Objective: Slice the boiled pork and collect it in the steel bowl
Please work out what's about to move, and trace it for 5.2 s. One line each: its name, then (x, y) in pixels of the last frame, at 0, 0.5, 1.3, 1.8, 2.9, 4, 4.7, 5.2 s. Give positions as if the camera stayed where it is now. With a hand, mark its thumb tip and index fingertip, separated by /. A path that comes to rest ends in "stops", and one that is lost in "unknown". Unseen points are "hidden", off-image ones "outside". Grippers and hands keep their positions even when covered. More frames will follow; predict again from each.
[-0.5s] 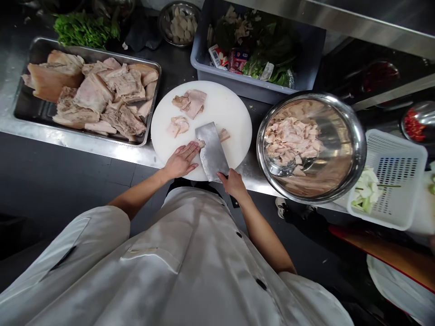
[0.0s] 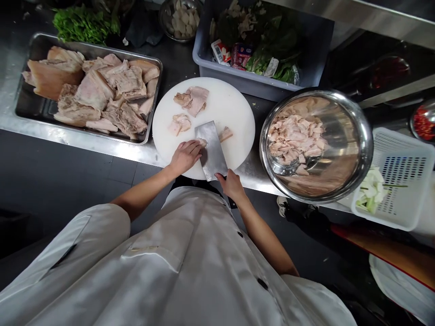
steel cleaver: (212, 152) (231, 169) (222, 151) (221, 162) (244, 185) (214, 154) (210, 161) (208, 163)
small boiled pork strip: (225, 134) (225, 134) (210, 145) (213, 143) (224, 137) (199, 152) (199, 151) (216, 144)
left hand: (201, 155)/(203, 147) (190, 141)/(195, 129) (203, 165)/(208, 145) (202, 167)/(207, 146) (214, 145)/(218, 135) (197, 157)/(201, 156) (196, 158)/(200, 156) (195, 155)/(198, 153)
right hand: (216, 175)/(222, 177) (239, 192)/(242, 195) (226, 172)/(231, 177) (226, 179)/(231, 181) (255, 204)/(258, 205) (220, 180)/(223, 183) (216, 185)/(221, 187) (213, 184)/(218, 185)

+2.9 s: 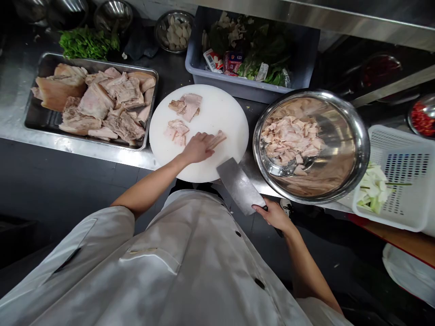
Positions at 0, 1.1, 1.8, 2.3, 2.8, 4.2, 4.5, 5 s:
steel cleaver: (241, 187) (209, 158) (206, 164) (204, 166) (230, 171) (209, 166) (209, 166) (228, 165)
small boiled pork strip: (215, 140) (193, 156) (194, 154) (211, 148) (205, 151) (196, 152) (211, 145) (207, 147)
left hand: (209, 149)/(212, 138) (192, 161)/(196, 160) (191, 161)/(196, 160) (191, 158)/(193, 156) (200, 164)/(203, 156) (194, 155)/(197, 155) (192, 150)/(194, 150) (203, 154)/(208, 153)
right hand: (252, 205)/(255, 207) (216, 182)/(219, 186) (212, 187)/(217, 189) (209, 187)/(215, 187) (236, 195)/(241, 198) (215, 186)/(219, 187) (216, 186)/(221, 189) (234, 190)/(237, 191)

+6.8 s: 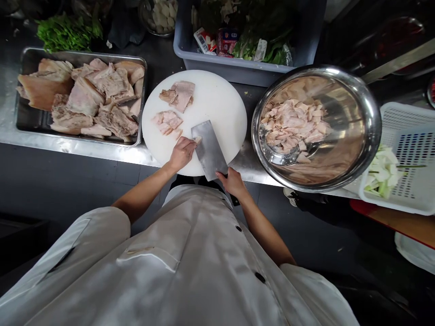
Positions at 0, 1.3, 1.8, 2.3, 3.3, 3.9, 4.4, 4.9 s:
steel cleaver: (209, 151) (226, 150) (221, 140) (221, 147) (216, 150) (234, 177) (199, 146) (208, 147)
small boiled pork strip: (197, 140) (207, 137) (207, 138) (206, 141) (204, 139) (205, 139) hidden hidden
pile of pork slices: (168, 122) (168, 122) (168, 122) (168, 122) (168, 122) (168, 122) (176, 125) (225, 118)
left hand: (196, 147)/(198, 148) (205, 144)/(211, 142) (205, 144)/(211, 142) (203, 143)/(207, 145) (198, 145)/(203, 146) (203, 144)/(204, 139) (171, 124)/(168, 111) (232, 119)/(232, 104)
right hand: (216, 175)/(221, 177) (230, 171)/(237, 176) (226, 166)/(233, 171) (225, 170)/(231, 175) (222, 172)/(227, 175) (244, 196)/(252, 200) (196, 169)/(202, 173) unknown

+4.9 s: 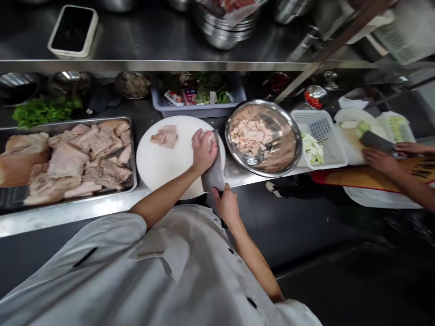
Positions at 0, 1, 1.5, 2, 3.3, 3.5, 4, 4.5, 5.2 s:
steel cleaver: (201, 168) (216, 165) (225, 169) (224, 168) (220, 164) (222, 171) (200, 179) (203, 190) hidden
flat boiled pork piece: (169, 136) (161, 125) (198, 160) (197, 164) (198, 167) (196, 175) (184, 180) (184, 179) (199, 172)
left hand: (215, 142)/(212, 133) (165, 127)/(161, 130) (195, 161)/(191, 163) (199, 165)/(199, 160) (195, 176)/(200, 166) (190, 185)/(194, 176) (183, 200)/(185, 183) (183, 200)/(185, 182) (182, 191)/(185, 179)

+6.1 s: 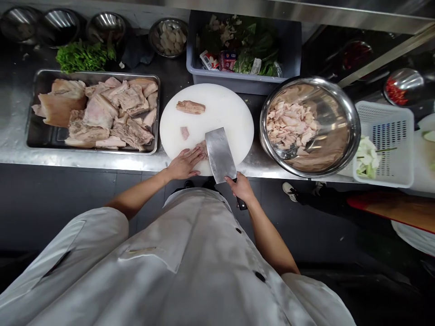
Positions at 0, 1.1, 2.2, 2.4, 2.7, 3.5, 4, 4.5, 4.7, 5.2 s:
steel cleaver: (221, 156) (215, 158) (227, 164) (222, 154) (218, 152) (221, 145) (228, 157) (228, 166) (222, 155) (219, 143)
flat boiled pork piece: (203, 149) (203, 153) (207, 153) (207, 152) (206, 152) (207, 150) (211, 152) (211, 154) (211, 153) (213, 150)
left hand: (199, 173)/(204, 155) (199, 171)/(205, 155) (202, 173)/(209, 156) (203, 172)/(210, 154) (203, 172)/(210, 154) (194, 136)/(196, 133) (206, 170)/(212, 154) (206, 169)/(213, 154) (206, 168)/(212, 154) (208, 147)/(209, 144)
right hand: (226, 179)/(231, 182) (221, 181)/(224, 183) (230, 183)/(234, 186) (229, 179)/(233, 181) (225, 176)/(229, 178) (224, 168)/(229, 171) (233, 179)/(237, 182) (232, 181)/(235, 183) (230, 177)/(233, 180) (221, 165)/(228, 166)

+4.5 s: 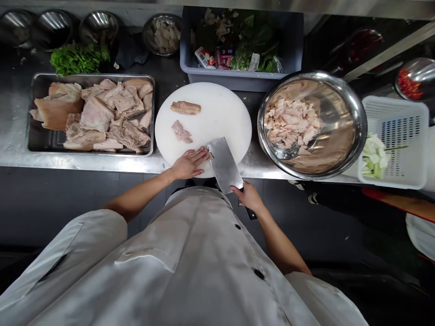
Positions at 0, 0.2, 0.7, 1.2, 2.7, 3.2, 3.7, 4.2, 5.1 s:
steel cleaver: (225, 166) (219, 155) (215, 143) (233, 161) (219, 142) (242, 157) (232, 154) (230, 154) (226, 130)
left hand: (202, 170)/(209, 154) (202, 169)/(209, 154) (203, 148)/(206, 143) (206, 172)/(213, 155) (208, 144)/(209, 141) (215, 156)/(219, 152) (211, 162)/(219, 151) (211, 163)/(218, 151) (209, 137)/(209, 135)
right hand: (229, 181)/(232, 184) (226, 178)/(230, 180) (218, 166)/(225, 166) (238, 182)/(242, 185) (222, 165)/(228, 166) (244, 179)/(250, 183) (236, 178)/(240, 181) (234, 175)/(236, 177) (230, 153)/(236, 155)

